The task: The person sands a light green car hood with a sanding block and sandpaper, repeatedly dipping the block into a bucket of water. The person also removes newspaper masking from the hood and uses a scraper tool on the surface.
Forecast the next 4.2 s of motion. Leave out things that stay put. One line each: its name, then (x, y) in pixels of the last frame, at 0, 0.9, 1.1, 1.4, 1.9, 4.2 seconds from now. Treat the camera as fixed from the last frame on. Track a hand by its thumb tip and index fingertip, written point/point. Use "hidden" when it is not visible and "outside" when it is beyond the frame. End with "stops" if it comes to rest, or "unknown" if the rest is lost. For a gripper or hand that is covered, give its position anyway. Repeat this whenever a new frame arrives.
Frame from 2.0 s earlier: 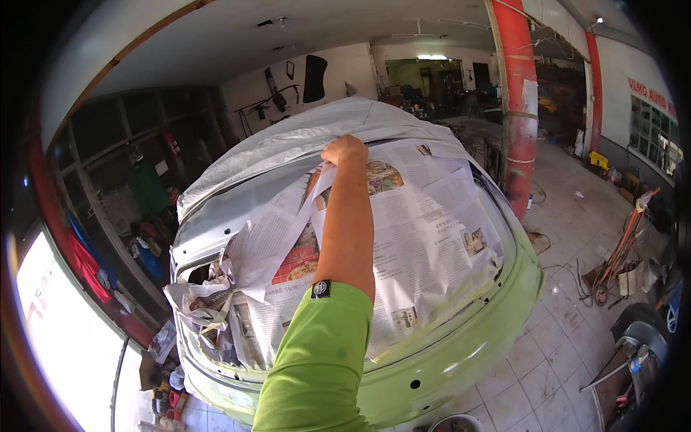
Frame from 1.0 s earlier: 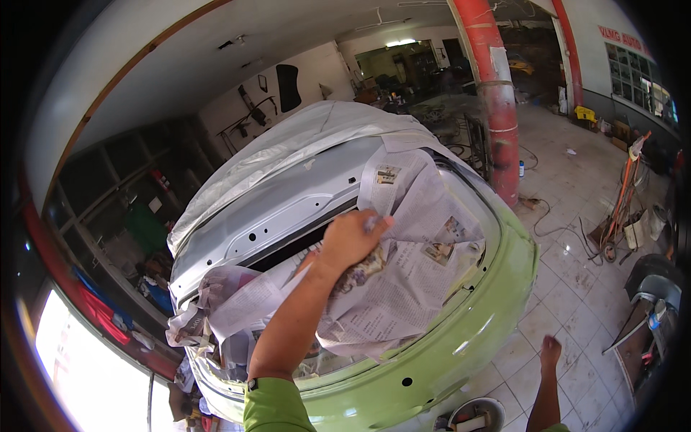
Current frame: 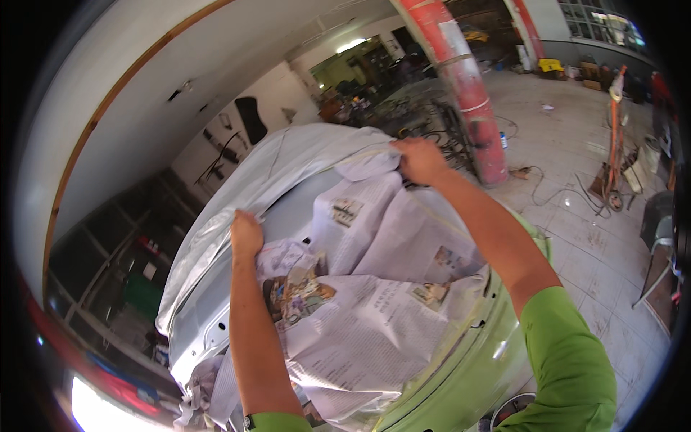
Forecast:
large crumpled newspaper masking: (345, 286) (366, 323) (349, 317) (345, 376) (342, 333) (460, 159)
left hand: (250, 213)/(246, 216) (359, 306)/(360, 296) (326, 284)/(330, 281) (416, 388)/(410, 337) (356, 350)/(363, 324) (272, 127)/(256, 146)
right hand: (405, 159)/(392, 145) (582, 380)/(591, 373) outside unknown

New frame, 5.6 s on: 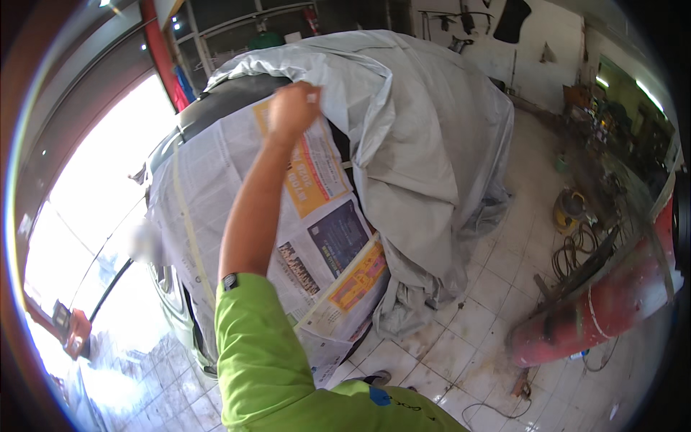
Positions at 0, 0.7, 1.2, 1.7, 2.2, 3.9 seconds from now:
newspaper sheet with orange and dark blue adverts: (286, 221) (273, 204) (277, 231) (354, 256) (348, 277) (348, 277)
grey car cover: (416, 140) (256, 109) (256, 109) (256, 109) (256, 109) hidden
left hand: (318, 90)/(314, 92) (183, 137)/(182, 139) (345, 265)/(347, 251) (334, 343)/(333, 322) (330, 414)/(332, 406) unknown
right hand: (487, 410)/(485, 410) (458, 376)/(459, 376) (461, 363)/(468, 351) (416, 285)/(414, 281) (349, 375)/(352, 376) outside

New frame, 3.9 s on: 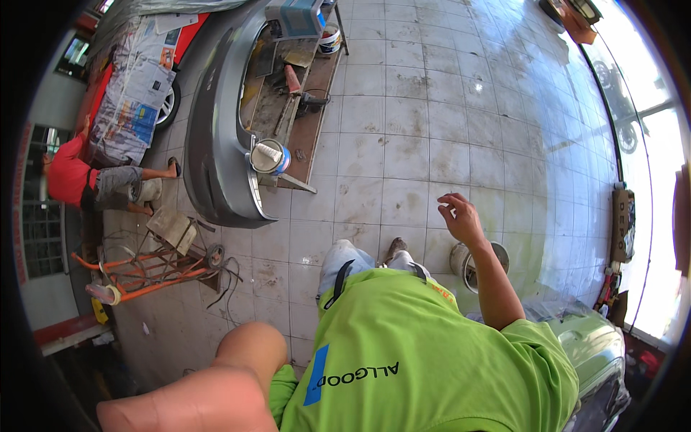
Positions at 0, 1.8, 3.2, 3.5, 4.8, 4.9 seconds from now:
small dark grey sandpaper sheet: hidden (295, 78) (545, 207) (556, 218) (587, 315) (587, 316)
right hand: (440, 210)/(439, 204) (294, 67)/(291, 84) (553, 221)/(536, 210) (565, 223)/(554, 216) (585, 316)/(579, 314) (587, 317)/(581, 315)

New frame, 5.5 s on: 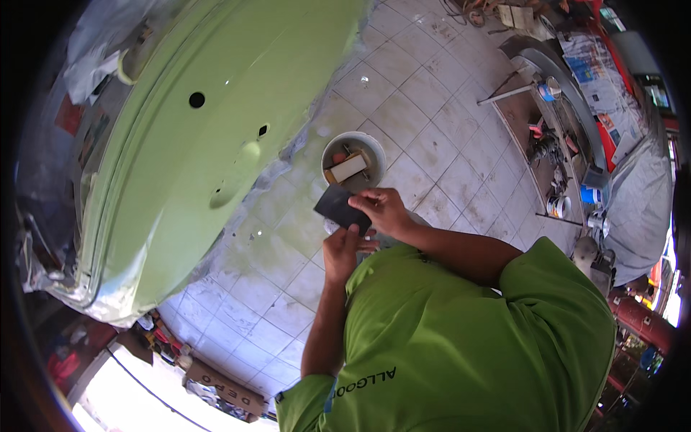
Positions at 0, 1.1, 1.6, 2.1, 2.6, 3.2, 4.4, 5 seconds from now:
small dark grey sandpaper sheet: (342, 208) (334, 238) (333, 247) (336, 226) (339, 217) (340, 162) (360, 184) (316, 261)
black and yellow folded sandpaper pad: (348, 168) (358, 183) (354, 183) (345, 189) (343, 187) (356, 155) (357, 194) (348, 190)
yellow-backed sandpaper sheet: hidden hidden hidden hidden hidden (362, 165) (349, 169) (349, 169)
left hand: (350, 225)/(359, 232) (346, 244)/(350, 247) (343, 253)/(346, 255) (342, 233)/(329, 229) (344, 222)/(342, 219) (361, 161)/(355, 168) (355, 210)/(355, 192) (332, 268)/(331, 266)
right hand: (350, 202)/(353, 205) (366, 198)/(362, 190) (348, 187)/(346, 183) (357, 189)/(354, 185) (354, 187)/(353, 184) (372, 163)/(371, 157) (366, 175)/(358, 179) (341, 194)/(336, 192)

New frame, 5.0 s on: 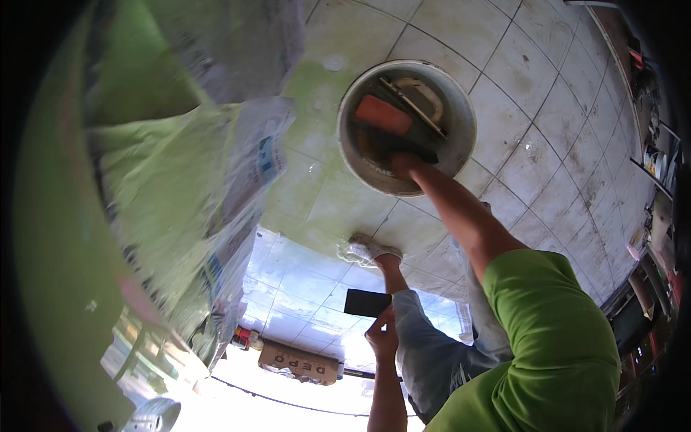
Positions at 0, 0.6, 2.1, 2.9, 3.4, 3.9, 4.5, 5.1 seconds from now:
small dark grey sandpaper sheet: (367, 303) outside hidden hidden hidden hidden hidden hidden
black and yellow folded sandpaper pad: (402, 154) (221, 360) (175, 340) (191, 349) (193, 363) (192, 350) (237, 391) (194, 358)
left hand: (391, 314)/(391, 308) outside unknown
right hand: (391, 168)/(383, 163) (242, 357)/(167, 358) (182, 336)/(142, 339) (192, 345)/(150, 343) (193, 358)/(159, 362) (189, 345)/(148, 342) (253, 378)/(246, 415) (179, 346)/(146, 352)

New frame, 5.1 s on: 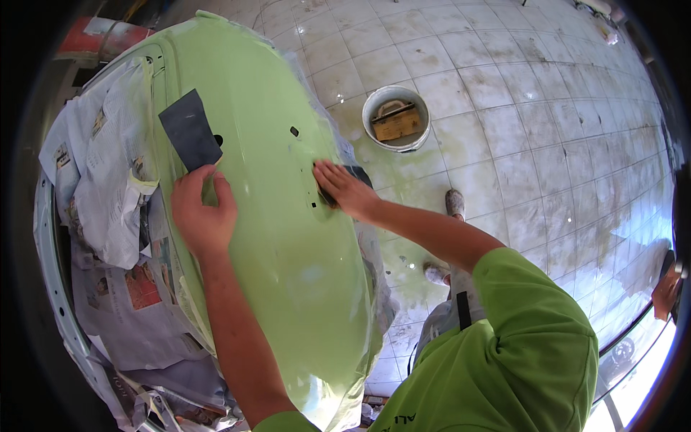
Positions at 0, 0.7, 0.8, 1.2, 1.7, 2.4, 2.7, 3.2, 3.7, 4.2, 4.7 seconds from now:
small dark grey sandpaper sheet: (190, 131) (197, 114) (192, 124) (190, 139) (191, 129) (190, 127) (189, 130) (189, 133) (189, 127) stops
black and yellow folded sandpaper pad: (341, 184) (365, 142) (357, 159) (342, 145) (330, 177) (329, 167) (336, 162) (345, 192) (343, 205) (351, 205) (343, 189)
left hand: (215, 176)/(211, 169) (217, 164)/(214, 152) (210, 168)/(208, 159) (204, 177)/(203, 170) (212, 174)/(208, 167) stops
right hand: (333, 194)/(315, 167) (364, 137)/(357, 136) (342, 155)/(348, 159) (349, 158)/(338, 132) (329, 193)/(308, 167) (327, 183)/(306, 157) (335, 183)/(313, 159) (345, 205)/(320, 187) (344, 220)/(320, 197) (344, 217)/(325, 195) (333, 203)/(319, 178)

